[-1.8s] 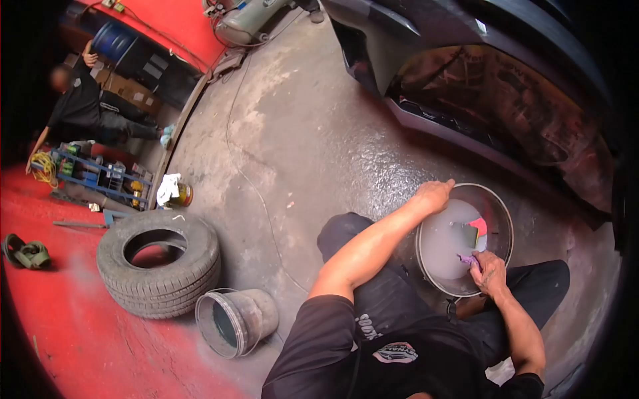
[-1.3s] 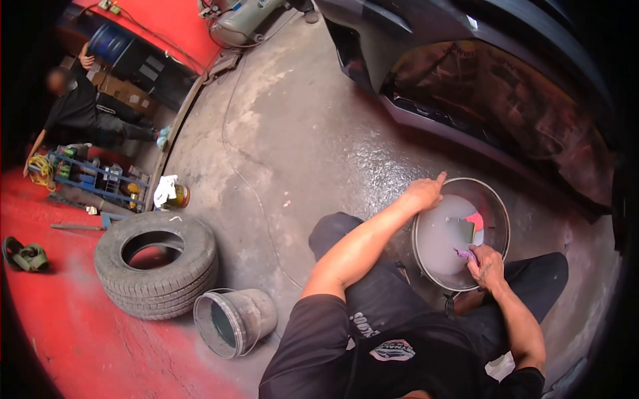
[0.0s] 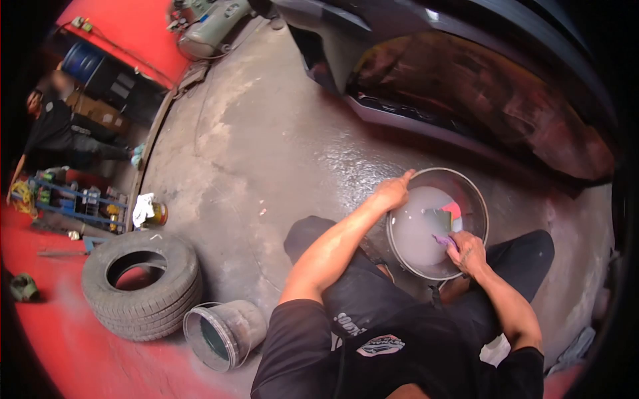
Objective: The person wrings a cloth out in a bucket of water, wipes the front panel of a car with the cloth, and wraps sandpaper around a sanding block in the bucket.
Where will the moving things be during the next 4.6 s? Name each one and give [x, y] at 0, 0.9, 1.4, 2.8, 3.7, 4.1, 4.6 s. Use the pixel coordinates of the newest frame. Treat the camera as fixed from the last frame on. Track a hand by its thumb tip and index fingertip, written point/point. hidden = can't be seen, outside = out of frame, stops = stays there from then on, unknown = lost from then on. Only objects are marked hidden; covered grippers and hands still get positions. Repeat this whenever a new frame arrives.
purple cloth: [445, 242] [447, 243] [454, 225] [439, 210] [442, 221] [448, 230] [431, 231]
left hand: [403, 193]/[409, 169] [407, 202]/[404, 165] [409, 185]/[408, 169] [422, 216]/[420, 202] [442, 222]/[443, 206] [430, 224]/[445, 210] [430, 233]/[427, 226]
right hand: [451, 244]/[452, 239] [448, 248]/[450, 234] [471, 212]/[467, 202] [460, 204]/[457, 196] [445, 202]/[432, 200] [439, 235]/[432, 228] [432, 233]/[432, 224]

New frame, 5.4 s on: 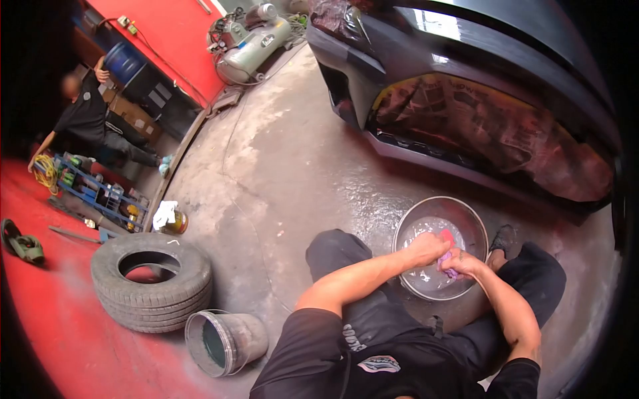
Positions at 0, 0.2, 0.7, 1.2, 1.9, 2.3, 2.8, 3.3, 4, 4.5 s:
purple cloth: [447, 263] [441, 257] [435, 253] [449, 270] [440, 255] [450, 239] [451, 259] [442, 256] [466, 214] [461, 205]
left hand: [439, 253]/[442, 246] [435, 256]/[436, 247] [434, 257]/[435, 246] [442, 255]/[455, 242] [441, 259]/[439, 244] [437, 240]/[450, 219] [443, 258]/[455, 240] [439, 262]/[444, 238] [453, 242]/[455, 228] [455, 208]/[454, 211]
right hand: [439, 268]/[439, 266] [439, 262]/[437, 250] [437, 256]/[439, 244] [438, 267]/[437, 266] [440, 260]/[442, 246] [445, 249]/[447, 242] [444, 269]/[447, 262] [440, 262]/[445, 244] [476, 225]/[471, 207] [474, 209]/[463, 202]

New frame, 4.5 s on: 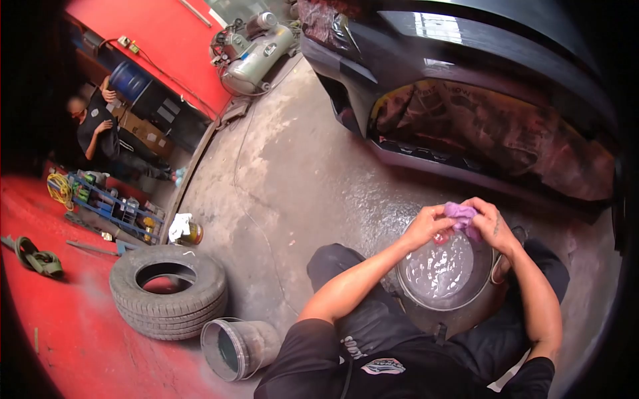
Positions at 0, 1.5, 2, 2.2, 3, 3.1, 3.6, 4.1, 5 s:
purple cloth: [461, 216] [477, 199] [454, 199] [447, 206] [464, 199] [469, 208] [423, 169] [390, 65] [376, 42]
left hand: [455, 219]/[456, 222] [438, 183]/[441, 184] [452, 219]/[466, 194] [451, 204]/[463, 193] [453, 208]/[459, 186] [455, 217]/[460, 205] [403, 165]/[413, 149] [408, 64]/[391, 48] [400, 50]/[393, 34]
right hand: [473, 222]/[463, 213] [486, 176]/[479, 177] [475, 197]/[471, 186] [469, 204]/[467, 193] [483, 186]/[477, 182] [482, 184]/[476, 176] [472, 222]/[471, 209] [466, 223]/[469, 211] [466, 219]/[470, 211]

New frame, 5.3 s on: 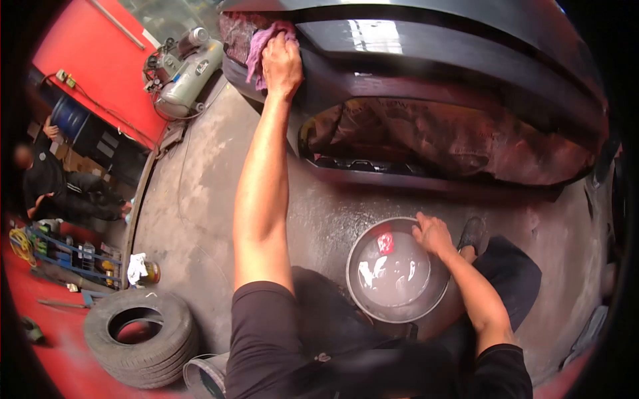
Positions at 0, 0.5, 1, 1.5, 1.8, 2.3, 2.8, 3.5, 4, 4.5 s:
purple cloth: [268, 48] [370, 89] [462, 97] [287, 62] [269, 57] [280, 104] [289, 109] [272, 52] [365, 84] [442, 82]
left hand: [291, 41]/[283, 30] [413, 94]/[404, 78] [487, 128]/[489, 109] [308, 57]/[304, 47] [290, 54]/[287, 45] [289, 102]/[281, 92] [297, 105]/[293, 96] [287, 44]/[286, 37] [393, 98]/[387, 83] [450, 68]/[444, 44]

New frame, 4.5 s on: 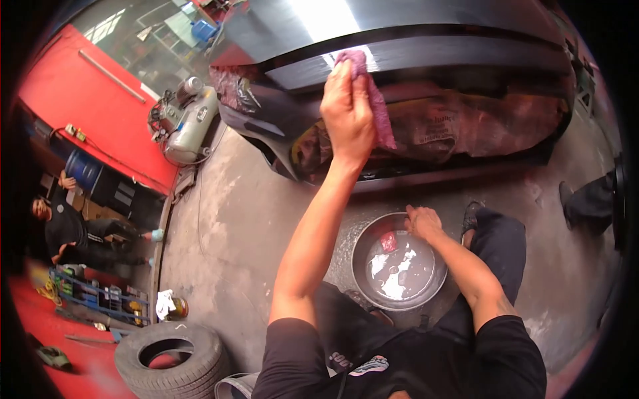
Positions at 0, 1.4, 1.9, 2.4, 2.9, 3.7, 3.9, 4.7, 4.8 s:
purple cloth: [363, 90] [296, 92] [385, 175] [392, 59] [541, 63] [565, 87] [565, 91] [485, 130] [486, 129]
left hand: [364, 77]/[357, 61] [282, 78]/[277, 72] [370, 170]/[373, 159] [364, 213]/[359, 204] [373, 226]/[369, 219] [372, 227]/[368, 228] stops
right hand: [408, 221]/[412, 215] [409, 220]/[414, 215] [379, 188]/[386, 154] [373, 76]/[358, 57] [545, 55]/[546, 45] [565, 56]/[561, 50] [570, 66]/[564, 62] [493, 125]/[485, 103] [493, 123]/[490, 99]

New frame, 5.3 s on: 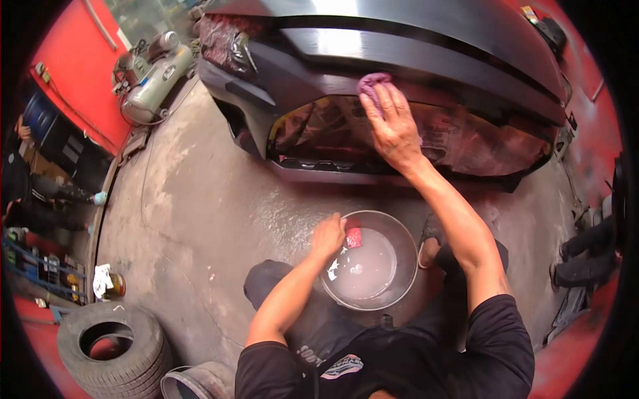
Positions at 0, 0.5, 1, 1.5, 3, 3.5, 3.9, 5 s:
purple cloth: [374, 89] [307, 71] [268, 87] [432, 94] [273, 55] [255, 55] [251, 85] [478, 127]
right hand: [377, 118]/[366, 94] [306, 96]/[296, 70] [271, 113]/[261, 94] [443, 123]/[426, 95] [258, 29]/[262, 34] [264, 74]/[247, 59] [251, 106]/[246, 92] [480, 149]/[470, 124]

